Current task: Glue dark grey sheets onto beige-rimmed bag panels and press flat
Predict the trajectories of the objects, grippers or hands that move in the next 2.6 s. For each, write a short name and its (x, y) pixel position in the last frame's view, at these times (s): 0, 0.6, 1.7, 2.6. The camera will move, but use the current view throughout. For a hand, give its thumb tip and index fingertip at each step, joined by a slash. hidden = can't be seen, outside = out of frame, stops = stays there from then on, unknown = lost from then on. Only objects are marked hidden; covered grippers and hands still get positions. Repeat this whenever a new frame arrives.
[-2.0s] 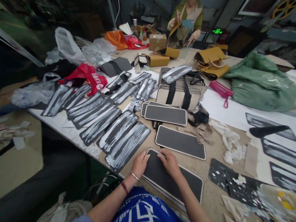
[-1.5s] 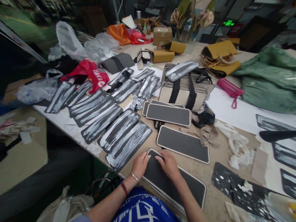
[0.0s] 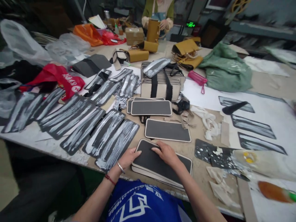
stack of beige-rimmed bag panels: (161, 164) (165, 175) (165, 172) (166, 167)
left hand: (144, 152)/(144, 152) (148, 159)/(147, 158) (145, 158)/(146, 156) (145, 158)/(145, 153)
right hand: (155, 148)/(157, 148) (189, 176)/(188, 183) (192, 180)/(193, 183) (192, 174)/(193, 181)

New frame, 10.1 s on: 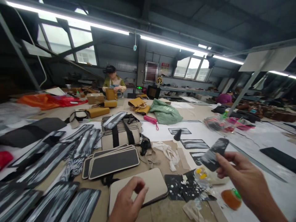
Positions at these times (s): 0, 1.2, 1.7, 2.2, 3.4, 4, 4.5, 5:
dark grey glue-coated sheet: (215, 154) (141, 160) (138, 169) (123, 181) (138, 188) stops
left hand: (146, 190)/(144, 191) (128, 161)/(131, 170) (122, 168)/(123, 178) (94, 184)/(93, 193) (112, 204)/(109, 214) stops

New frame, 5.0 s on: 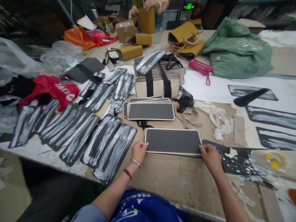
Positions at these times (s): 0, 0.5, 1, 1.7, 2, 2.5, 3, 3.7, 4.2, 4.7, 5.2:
left hand: (147, 143)/(145, 148) (147, 143)/(145, 148) (149, 143)/(146, 148) (149, 143)/(146, 148) (149, 142)/(144, 148) (161, 137)/(159, 127) (160, 137)/(159, 127) (161, 137)/(160, 126) (152, 140)/(146, 130) (153, 141)/(147, 131) unknown
right hand: (200, 146)/(202, 150) (199, 145)/(202, 150) (201, 146)/(202, 150) (201, 146)/(202, 149) (201, 146)/(203, 150) (201, 146)/(203, 150) (165, 137)/(170, 127) (184, 139)/(191, 128) (197, 139)/(199, 136) (200, 141)/(200, 139) (199, 143)/(201, 139)

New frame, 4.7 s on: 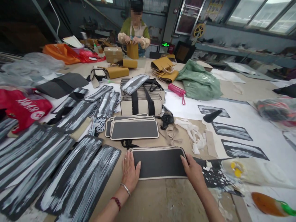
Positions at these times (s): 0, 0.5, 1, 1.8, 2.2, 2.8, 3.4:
right hand: (182, 158)/(182, 155) (181, 159)/(183, 155) (178, 155)/(178, 148) stops

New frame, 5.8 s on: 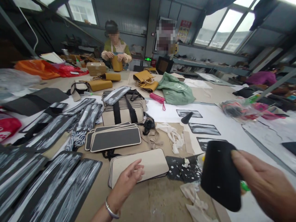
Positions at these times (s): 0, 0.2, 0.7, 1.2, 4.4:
dark grey glue-coated sheet: (221, 175) (148, 173) (145, 164) (148, 162) (119, 131)
dark grey glue-coated sheet: (204, 129) (204, 129) (204, 129) (204, 129) (224, 122)
left hand: (137, 169)/(138, 161) (122, 164)/(134, 159) (125, 166)/(122, 168) (126, 163)/(127, 162) (145, 159)/(142, 147)
right hand: (216, 154)/(216, 165) (154, 156)/(152, 167) (171, 163)/(171, 162) (168, 159)/(170, 165) (240, 120)/(236, 121)

